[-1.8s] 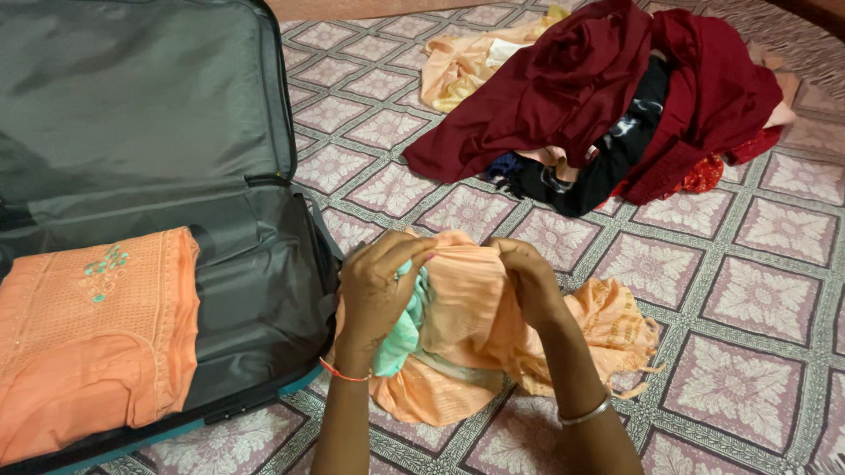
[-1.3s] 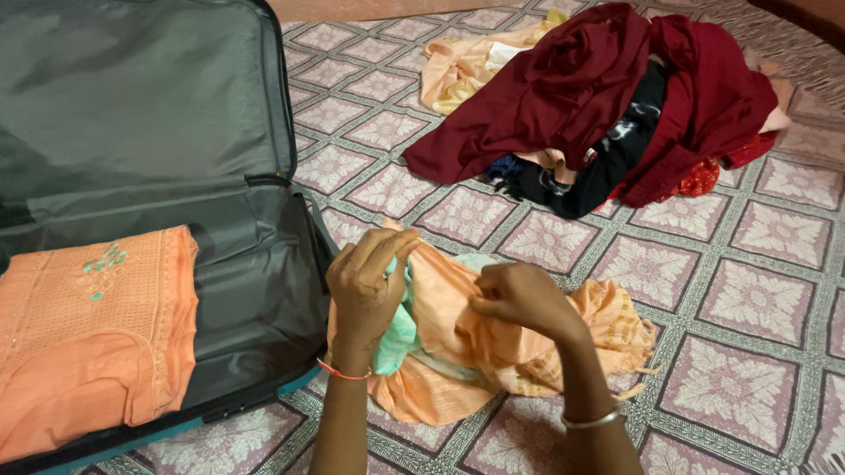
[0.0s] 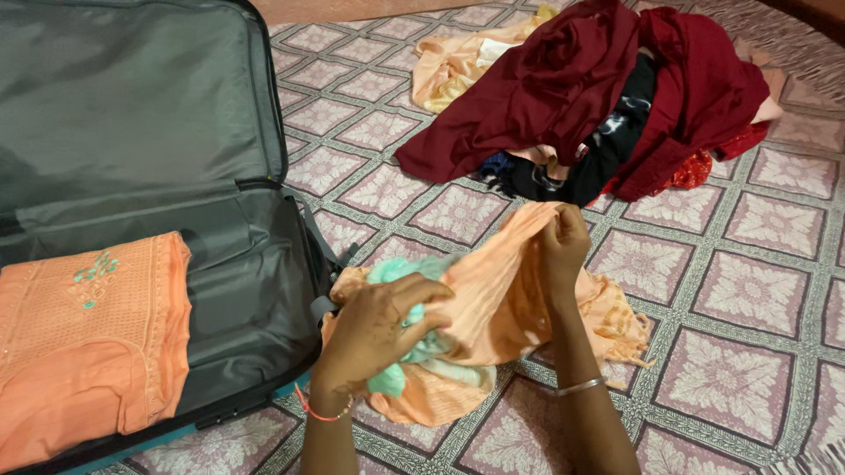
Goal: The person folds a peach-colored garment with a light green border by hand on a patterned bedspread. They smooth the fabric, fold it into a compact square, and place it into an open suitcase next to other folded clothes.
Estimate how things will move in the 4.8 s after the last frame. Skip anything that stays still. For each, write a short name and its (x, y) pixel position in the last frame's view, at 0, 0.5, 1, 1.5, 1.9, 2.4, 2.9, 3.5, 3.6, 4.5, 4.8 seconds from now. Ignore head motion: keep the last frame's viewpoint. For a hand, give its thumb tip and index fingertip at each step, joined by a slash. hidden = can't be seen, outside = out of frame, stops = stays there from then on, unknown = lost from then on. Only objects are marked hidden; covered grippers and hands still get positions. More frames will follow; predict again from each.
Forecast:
peach and mint green scarf: (481, 314) (460, 328) (453, 323) (455, 322) (466, 336) (451, 320) (436, 318) (444, 302) (441, 313) (443, 307) (441, 317)
left hand: (448, 323)/(448, 297) (409, 248)/(403, 245) (362, 228)/(354, 231) (401, 254)/(390, 232) (466, 281)/(458, 253) (404, 245)/(405, 234) (352, 232)/(357, 220) (331, 230)/(344, 224) (339, 248)/(357, 237) (380, 254)/(387, 247) (398, 261)/(393, 248)
right hand: (548, 213)/(545, 217) (482, 264)/(498, 255) (484, 290)/(486, 273) (498, 250)/(500, 238) (461, 272)/(475, 250) (487, 259)/(486, 244) (458, 292)/(454, 286) (560, 233)/(551, 222) (533, 256)/(519, 255) (513, 233)/(501, 221) (500, 238)/(487, 227)

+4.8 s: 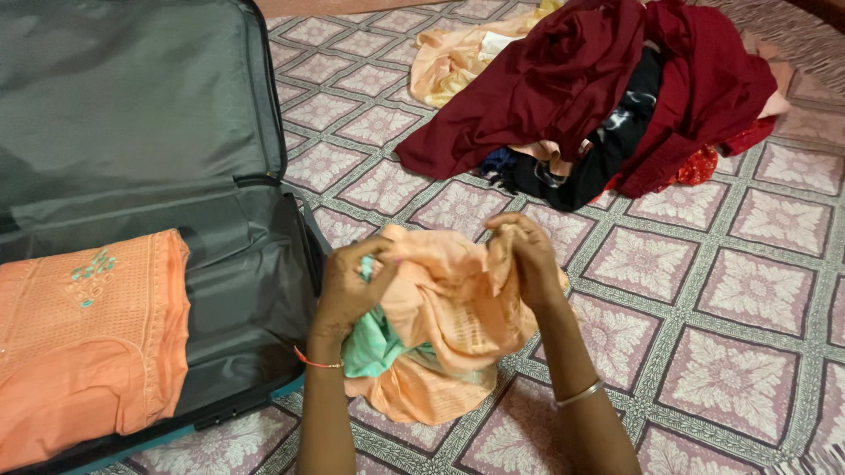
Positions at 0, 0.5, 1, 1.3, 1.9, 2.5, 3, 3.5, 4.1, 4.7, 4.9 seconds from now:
left hand: (398, 261)/(393, 248) (431, 276)/(425, 261) (425, 270)/(434, 254) (383, 249)/(388, 237) (408, 286)/(387, 232) (461, 269)/(459, 254) (420, 234)/(417, 233) (441, 245)/(438, 239) (463, 272)/(451, 241) (452, 264)/(453, 255) (439, 248)/(438, 246)
right hand: (501, 236)/(488, 225) (457, 266)/(441, 252) (473, 270)/(458, 272) (501, 254)/(489, 251) (539, 228)/(524, 227) (537, 226)/(529, 234) (493, 255)/(482, 253) (491, 236)/(480, 230) (475, 258)/(469, 244) (482, 258)/(462, 244) (473, 284)/(460, 273)

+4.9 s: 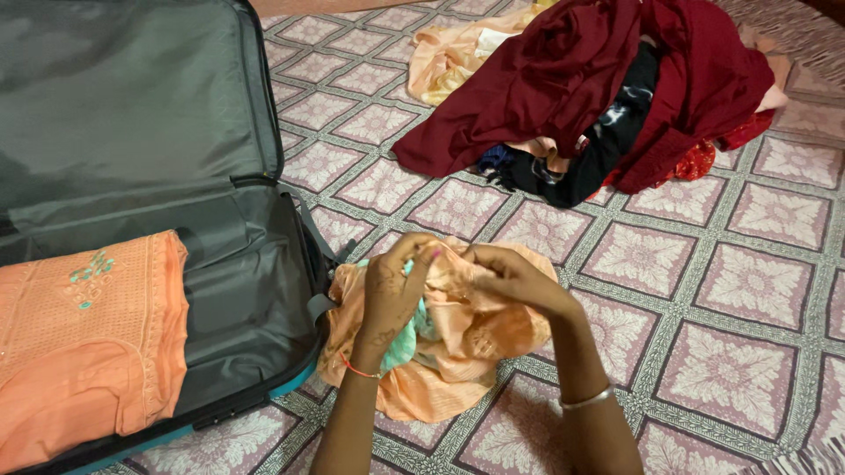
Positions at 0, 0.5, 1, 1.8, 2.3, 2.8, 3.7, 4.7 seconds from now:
left hand: (437, 248)/(436, 246) (424, 256)/(430, 238) (463, 272)/(450, 273) (444, 258)/(451, 246) (445, 258)/(442, 267) (429, 254)/(438, 255) (442, 261)/(440, 259) (436, 252)/(437, 243)
right hand: (472, 284)/(458, 272) (519, 229)/(510, 214) (465, 271)/(464, 256) (477, 239)/(459, 242) (460, 266)/(457, 274) (467, 276)/(475, 283) (453, 265)/(446, 248) (455, 260)/(447, 234)

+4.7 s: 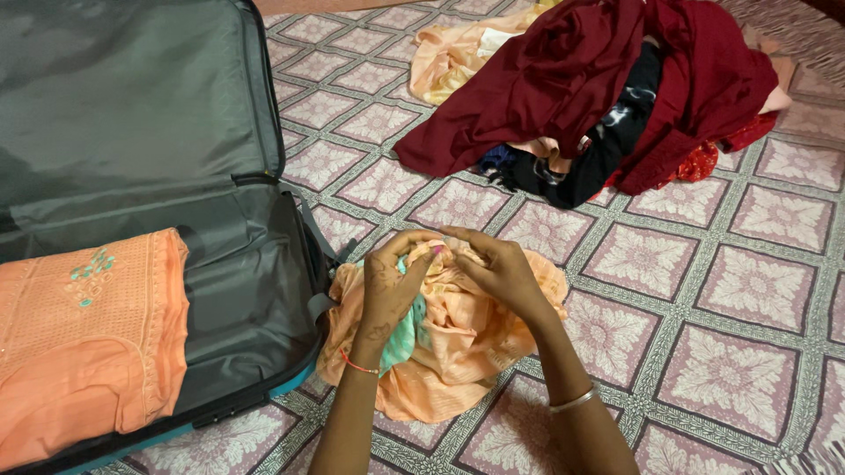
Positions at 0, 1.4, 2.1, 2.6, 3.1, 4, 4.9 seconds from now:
peach and mint green scarf: (446, 332) (448, 330) (451, 330) (451, 329) (447, 330) (460, 352) (452, 335)
left hand: (436, 251)/(437, 242) (426, 237)/(429, 259) (447, 253)/(454, 247) (451, 259)/(451, 255) (448, 254)/(449, 254) (503, 281)/(494, 263) (464, 267)/(468, 259)
right hand: (455, 258)/(447, 233) (486, 226)/(470, 241) (503, 221)/(485, 226) (489, 227)/(464, 227) (496, 237)/(480, 249) (509, 229)/(498, 237) (468, 277)/(454, 253)

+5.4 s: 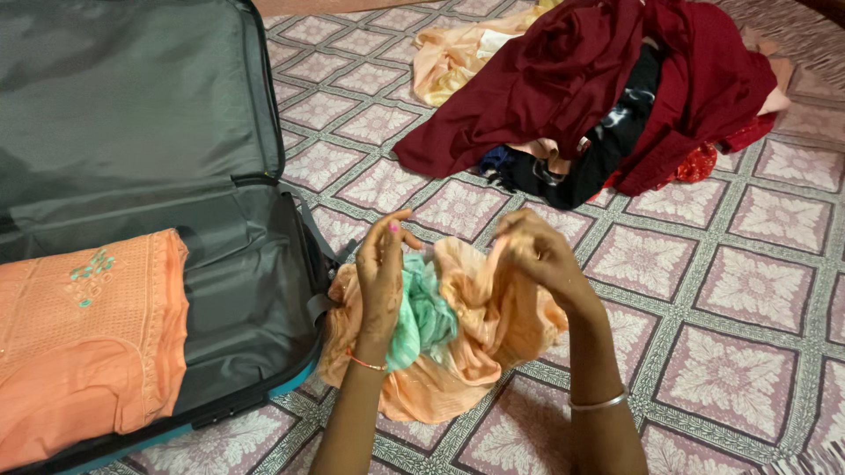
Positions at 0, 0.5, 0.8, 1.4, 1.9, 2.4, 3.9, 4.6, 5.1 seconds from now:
peach and mint green scarf: (449, 330) (448, 325) (448, 328) (450, 341) (452, 327) (454, 323) (462, 299) (471, 309) (479, 317)
left hand: (395, 226)/(409, 214) (363, 217)/(398, 210) (349, 201)/(397, 192) (422, 203)/(439, 160) (458, 253)/(471, 202) (452, 251)/(446, 250) (441, 220)/(443, 214) (460, 239)/(456, 234) (472, 264)/(479, 240)
right hand: (502, 253)/(496, 247) (472, 257)/(464, 246) (481, 279)/(475, 270) (441, 298)/(436, 292) (491, 274)/(481, 260) (500, 265)/(490, 248) (496, 215)/(492, 220) (485, 237)/(486, 252) (479, 258)/(475, 235)

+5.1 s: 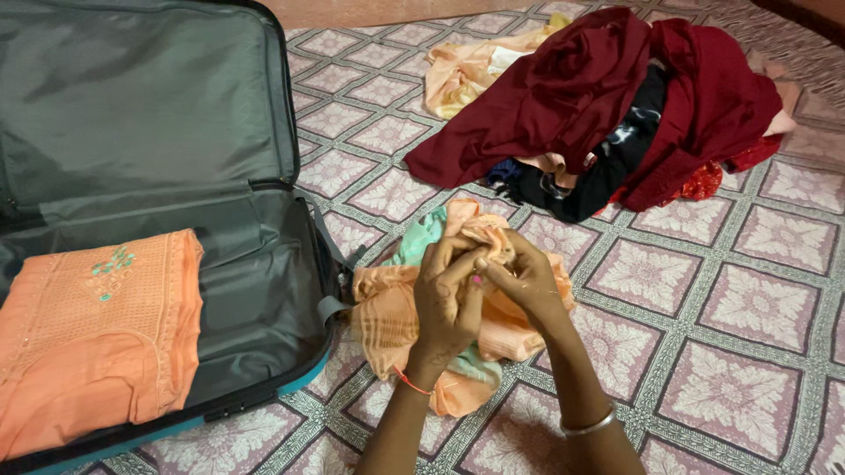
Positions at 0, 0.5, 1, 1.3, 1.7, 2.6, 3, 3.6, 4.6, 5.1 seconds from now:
peach and mint green scarf: (482, 322) (486, 316) (481, 328) (482, 316) (483, 320) (464, 276) (431, 277) (421, 284) (472, 294) (488, 295)
left hand: (476, 270)/(484, 246) (490, 261)/(480, 254) (510, 309)/(501, 269) (493, 305)/(491, 288) (513, 274)/(500, 239) (429, 264)/(420, 214) (525, 298)/(508, 255) (516, 293)/(507, 280) (436, 253)/(446, 247) (480, 326)/(463, 315)
right hand: (483, 264)/(479, 242) (509, 247)/(495, 235) (549, 249)/(528, 241) (581, 243)/(570, 227) (577, 245)/(555, 230) (593, 215)/(581, 205) (575, 228)/(559, 218) (589, 255)/(549, 242) (616, 234)/(600, 233) (680, 230)/(641, 206)

